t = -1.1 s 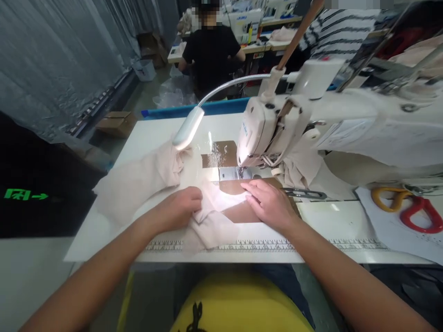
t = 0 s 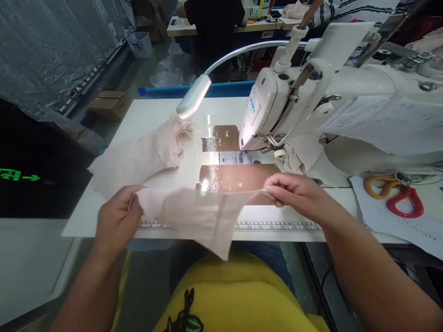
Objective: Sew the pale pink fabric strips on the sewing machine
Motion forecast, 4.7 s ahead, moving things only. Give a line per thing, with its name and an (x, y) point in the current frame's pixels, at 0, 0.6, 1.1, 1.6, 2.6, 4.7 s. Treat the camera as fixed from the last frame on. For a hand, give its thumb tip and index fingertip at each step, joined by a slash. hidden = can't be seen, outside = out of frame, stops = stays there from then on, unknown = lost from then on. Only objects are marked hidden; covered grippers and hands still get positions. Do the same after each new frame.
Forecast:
pale pink fabric piece: (206, 214) (231, 197) (225, 198) (207, 195) (115, 153) (161, 144)
left hand: (145, 199)/(147, 194) (230, 227)/(231, 195) (228, 242)/(219, 187) (179, 196)/(184, 183) (107, 174)/(105, 159) (252, 267)/(266, 230)
right hand: (271, 189)/(271, 198) (234, 215)/(244, 190) (245, 215)/(262, 186) (256, 195)/(255, 191) (193, 143)/(194, 137) (316, 185)/(285, 190)

